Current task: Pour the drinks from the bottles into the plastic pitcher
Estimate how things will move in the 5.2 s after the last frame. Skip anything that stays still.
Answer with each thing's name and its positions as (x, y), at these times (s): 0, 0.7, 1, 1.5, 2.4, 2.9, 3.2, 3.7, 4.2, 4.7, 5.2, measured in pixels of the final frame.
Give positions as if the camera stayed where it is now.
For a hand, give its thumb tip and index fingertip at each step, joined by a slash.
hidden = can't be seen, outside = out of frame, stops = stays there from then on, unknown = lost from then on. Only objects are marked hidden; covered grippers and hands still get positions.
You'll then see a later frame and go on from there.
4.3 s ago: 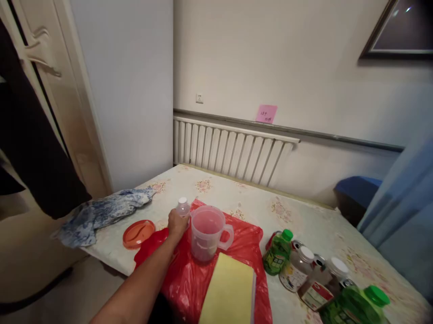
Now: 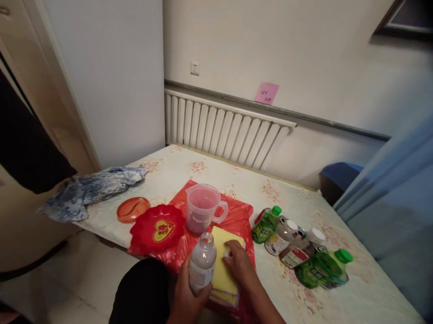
clear bottle with white label: (202, 265) (238, 287) (243, 298) (249, 311) (246, 311) (245, 311) (245, 311) (245, 308) (245, 310) (246, 311) (242, 309)
left hand: (206, 280)/(191, 255) (241, 314)/(231, 270) outside/(239, 280) outside/(248, 294) outside/(243, 295) outside/(242, 295) outside/(242, 295) outside/(240, 275) (254, 314)/(242, 274) (253, 297)/(247, 275) (248, 295)/(244, 274)
right hand: (228, 258)/(224, 246) (245, 278)/(245, 251) (250, 291)/(252, 250) (259, 290)/(259, 255) (265, 289)/(257, 257) (257, 300)/(257, 259) (258, 298)/(256, 259) (257, 297)/(257, 261) (256, 297)/(255, 261) (255, 297)/(255, 262) (250, 296)/(252, 262)

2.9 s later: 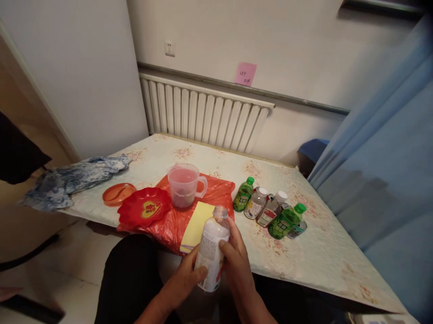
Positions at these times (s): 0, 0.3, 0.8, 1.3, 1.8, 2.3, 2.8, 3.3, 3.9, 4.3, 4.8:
left hand: (206, 267)/(214, 245) (207, 268)/(214, 244) (221, 259)/(213, 231) (219, 252)/(214, 229) (218, 240)/(217, 229) (215, 240)/(215, 229) (214, 241)/(215, 231) (213, 241)/(214, 232) (213, 242)/(214, 234) (212, 243)/(213, 234) (210, 244)/(212, 236)
right hand: (221, 241)/(225, 216) (222, 240)/(225, 217) (222, 241)/(226, 218) (222, 241)/(225, 219) (221, 241)/(225, 219) (218, 241)/(222, 220) (216, 241)/(221, 221) (216, 242)/(220, 221) stops

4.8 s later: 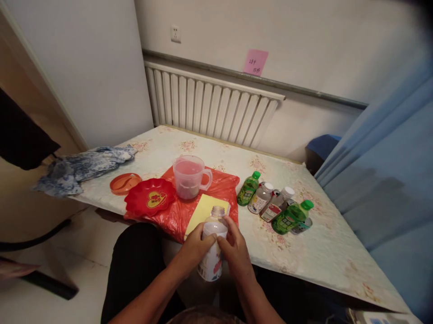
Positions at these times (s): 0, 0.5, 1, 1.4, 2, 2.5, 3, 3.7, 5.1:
clear bottle with white label: (213, 246) (211, 247) (212, 247) (212, 249) (212, 250) (217, 244) (216, 243) (216, 244) (181, 232)
translucent plastic pitcher: (189, 177) (189, 177) (189, 177) (189, 177) (189, 177) (189, 177) (189, 177) (189, 177) (178, 175)
left hand: (214, 235)/(216, 227) (216, 236)/(216, 229) (218, 239)/(217, 230) (218, 241)/(218, 229) (215, 254)/(215, 225) (217, 262)/(219, 232) (216, 260)/(217, 231) (214, 261)/(218, 230) (183, 239)/(182, 217)
right hand: (218, 235)/(222, 216) (218, 234)/(222, 217) (220, 238)/(221, 217) (221, 236)/(225, 215) (222, 234)/(225, 216) (227, 229)/(230, 214) (230, 223)/(229, 215) (225, 228)/(226, 216) (200, 171)/(202, 178)

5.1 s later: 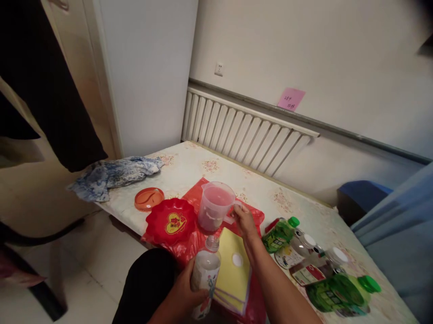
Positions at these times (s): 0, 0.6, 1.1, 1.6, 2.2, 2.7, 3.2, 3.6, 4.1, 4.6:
clear bottle with white label: (205, 277) (209, 280) (231, 283) (240, 289) (245, 294) (246, 296) stops
translucent plastic pitcher: (215, 208) (248, 199) (321, 285) outside outside outside outside outside outside outside
left hand: (208, 291)/(206, 255) (209, 300)/(210, 258) (228, 311)/(228, 262) (233, 315)/(236, 266) (237, 318)/(240, 269) (237, 319)/(240, 271) (237, 319)/(241, 273) stops
right hand: (234, 204)/(234, 211) (275, 197)/(275, 206) (352, 254)/(362, 273) (378, 287)/(380, 295) (370, 293)/(378, 304) (365, 291)/(382, 305) (360, 289)/(379, 303) (357, 288)/(376, 302) (357, 288)/(378, 304) (358, 294)/(377, 306)

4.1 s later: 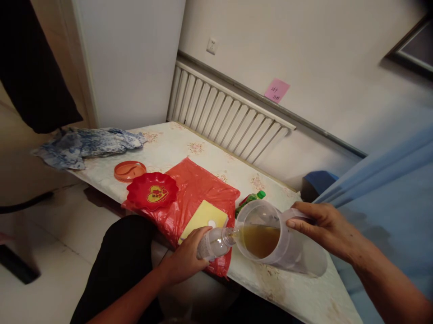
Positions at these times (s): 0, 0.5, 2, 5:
clear bottle with white label: (213, 245) (213, 245) (210, 246) (191, 240)
translucent plastic pitcher: (275, 238) (275, 239) (268, 237) (195, 184)
left hand: (203, 259)/(212, 229) (203, 260)/(212, 229) (201, 261)/(209, 231) (189, 258)/(196, 227)
right hand: (285, 219)/(296, 230) (284, 221)/(295, 230) (276, 219)/(290, 229) (215, 182)/(213, 191)

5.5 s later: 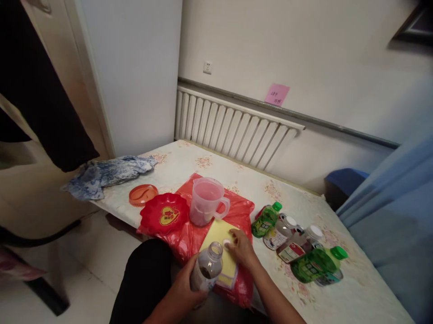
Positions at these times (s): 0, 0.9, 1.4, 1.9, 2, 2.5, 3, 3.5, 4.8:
clear bottle with white label: (206, 270) (226, 277) (230, 280) (234, 282) (233, 281) (233, 281) (232, 265) (249, 277) (340, 286)
white bottle cap: (227, 245) (255, 257) (254, 264) (256, 261) (253, 261) (255, 263) (243, 232) (269, 252) (364, 278)
left hand: (203, 294)/(208, 254) (221, 301)/(229, 261) (227, 302)/(233, 268) (232, 304)/(239, 266) (231, 304)/(238, 265) (231, 301)/(237, 264) (234, 283)/(234, 245) (253, 293)/(253, 254) (231, 240)/(229, 229)
right hand: (228, 243)/(229, 232) (253, 262)/(244, 247) (250, 273)/(242, 257) (246, 263)/(249, 258) (246, 266)/(245, 252) (249, 270)/(248, 265) (242, 278)/(239, 246) (250, 293)/(248, 261) (336, 287)/(343, 283)

